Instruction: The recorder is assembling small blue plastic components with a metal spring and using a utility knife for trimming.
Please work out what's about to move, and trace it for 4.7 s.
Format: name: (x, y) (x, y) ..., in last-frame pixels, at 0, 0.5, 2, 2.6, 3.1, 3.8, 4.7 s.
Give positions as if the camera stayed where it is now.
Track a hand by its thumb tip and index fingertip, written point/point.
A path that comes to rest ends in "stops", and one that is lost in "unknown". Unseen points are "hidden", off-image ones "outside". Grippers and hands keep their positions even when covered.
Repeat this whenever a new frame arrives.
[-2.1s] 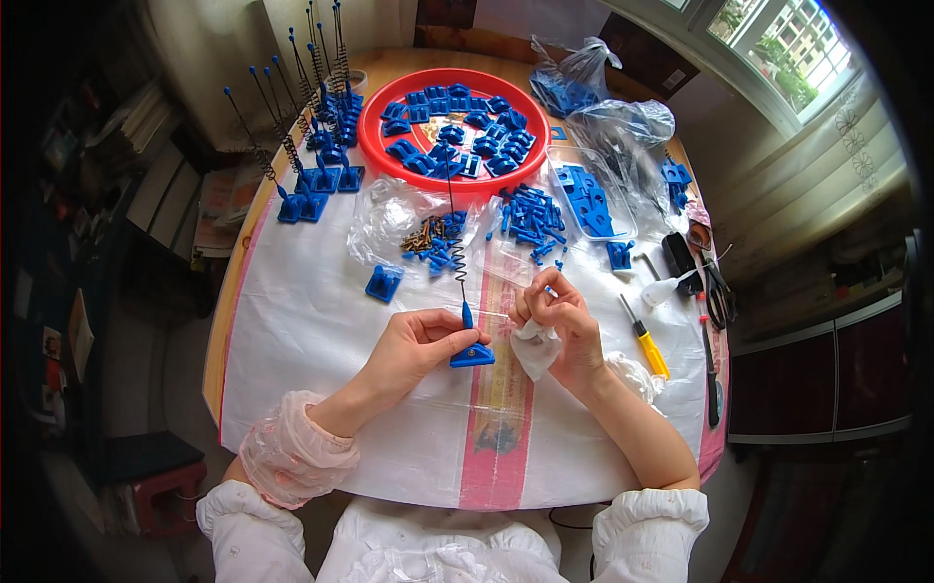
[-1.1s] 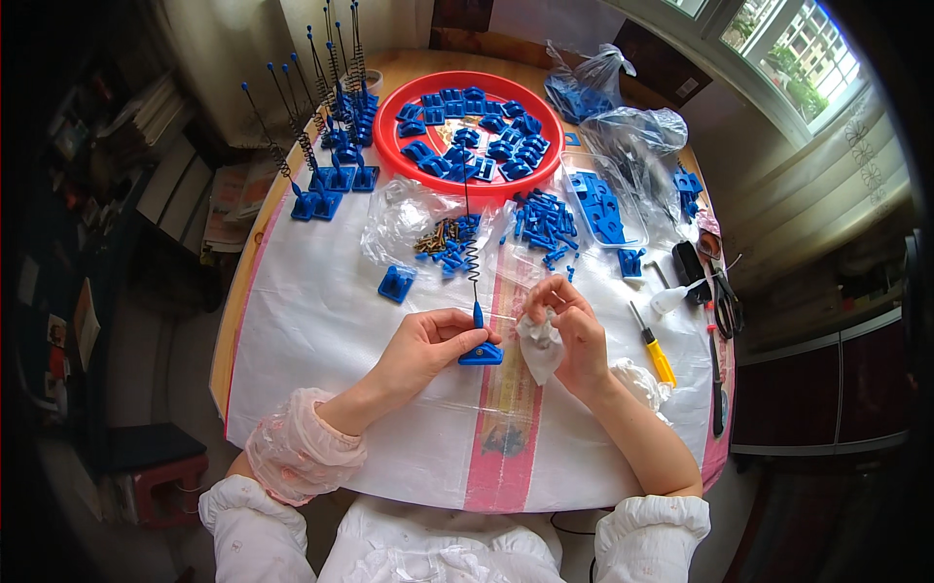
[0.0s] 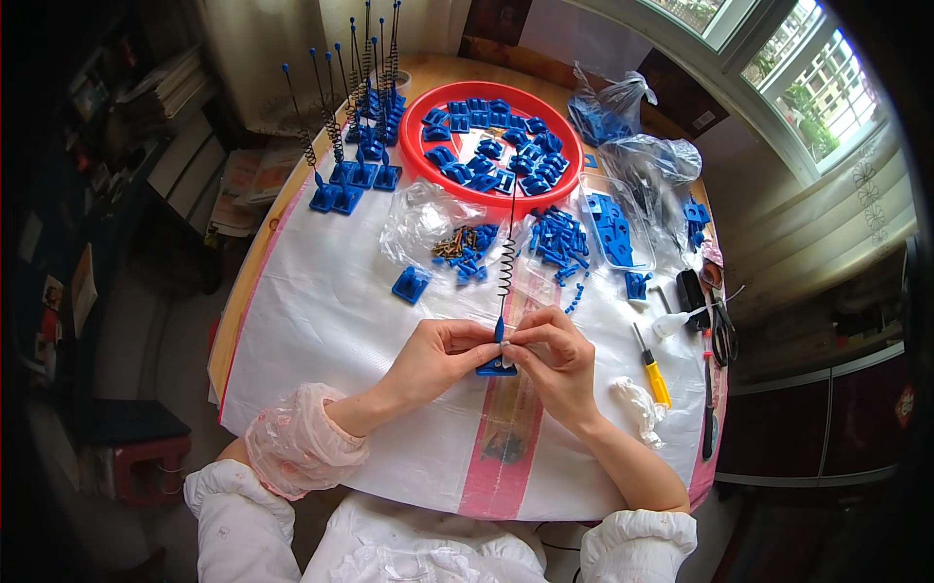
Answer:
crumpled white tissue: (518, 353) (522, 355) (523, 359) (525, 368) stops

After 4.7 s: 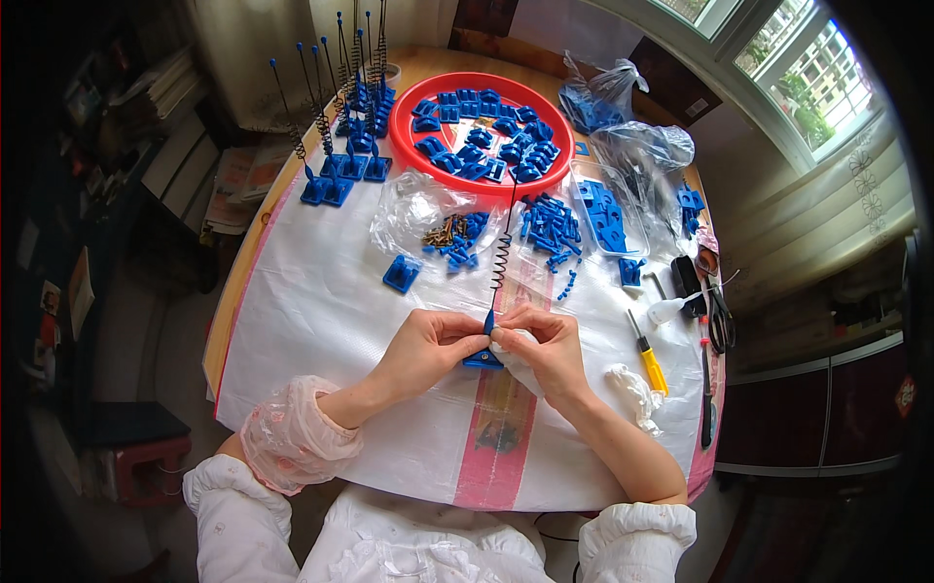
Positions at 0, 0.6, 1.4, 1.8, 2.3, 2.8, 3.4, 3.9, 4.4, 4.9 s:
blue plastic base with black spring antenna: (489, 319) (490, 319) (494, 318) (481, 302) (483, 302) (492, 320) stops
crumpled white tissue: (517, 359) (517, 357) (522, 354) (539, 340) (534, 327) stops
right hand: (496, 335)/(494, 331) (498, 334)/(495, 333) (492, 334)/(495, 331) (539, 292)/(526, 299) (508, 322)/(513, 313) (499, 328)/(502, 319) stops

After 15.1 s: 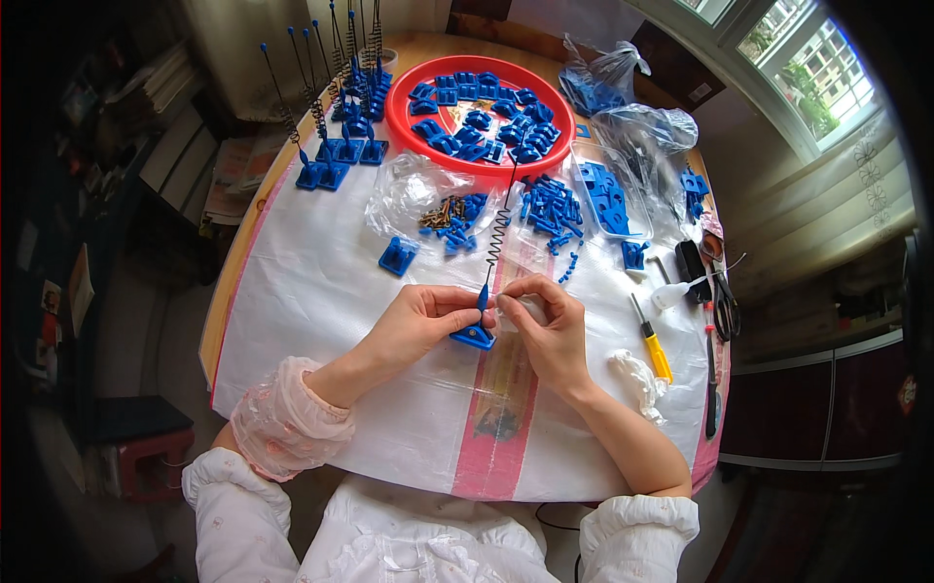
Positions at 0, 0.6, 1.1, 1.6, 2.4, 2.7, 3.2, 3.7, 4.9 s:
blue plastic base with black spring antenna: (483, 294) (485, 298) (485, 301) (486, 299) (485, 296) (478, 285) (458, 287) (450, 291) (458, 304)
crumpled white tissue: (530, 312) (527, 320) (525, 324) (527, 323) (539, 338) (529, 340) (516, 337) (512, 337) (503, 344)
left hand: (477, 315)/(495, 303) (477, 317)/(494, 305) (482, 323)/(495, 307) (482, 320)/(496, 306) (479, 317)/(495, 304) (476, 307)/(478, 297) (480, 314)/(460, 286) (477, 314)/(450, 276) (471, 324)/(451, 308)
right hand: (502, 306)/(505, 301) (496, 315)/(496, 304) (495, 318)/(499, 307) (495, 320)/(497, 311) (550, 306)/(551, 294) (520, 315)/(528, 294) (502, 326)/(521, 298) (497, 322)/(516, 301) (485, 334)/(502, 311)

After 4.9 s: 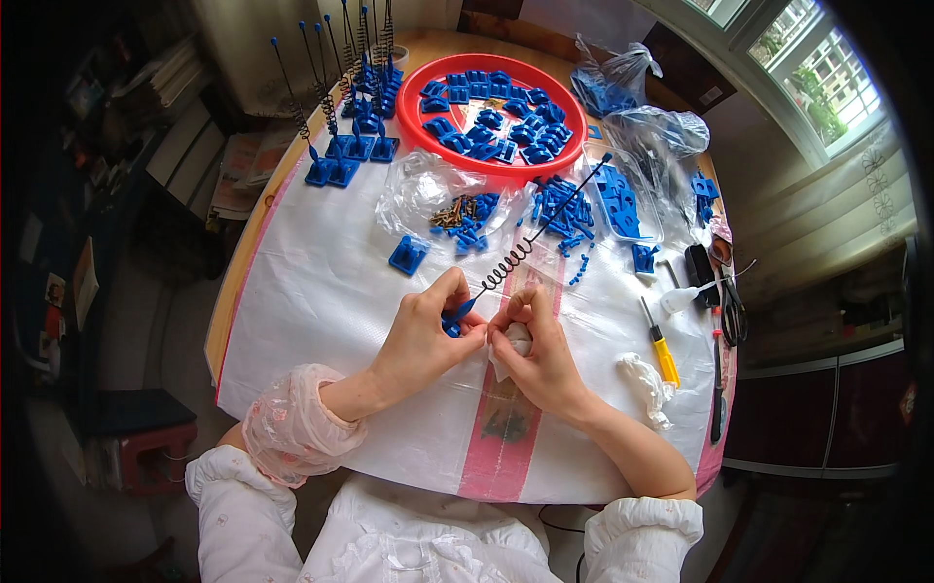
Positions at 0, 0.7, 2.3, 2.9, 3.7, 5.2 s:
left hand: (481, 325)/(461, 308) (491, 325)/(464, 305) (496, 330)/(475, 299) (493, 324)/(467, 288) (490, 334)/(462, 310) (496, 333)/(466, 306)
right hand: (494, 336)/(512, 313) (516, 323)/(522, 298) (509, 325)/(516, 304) (509, 322)/(522, 308) (499, 339)/(509, 320) (513, 333)/(519, 318)

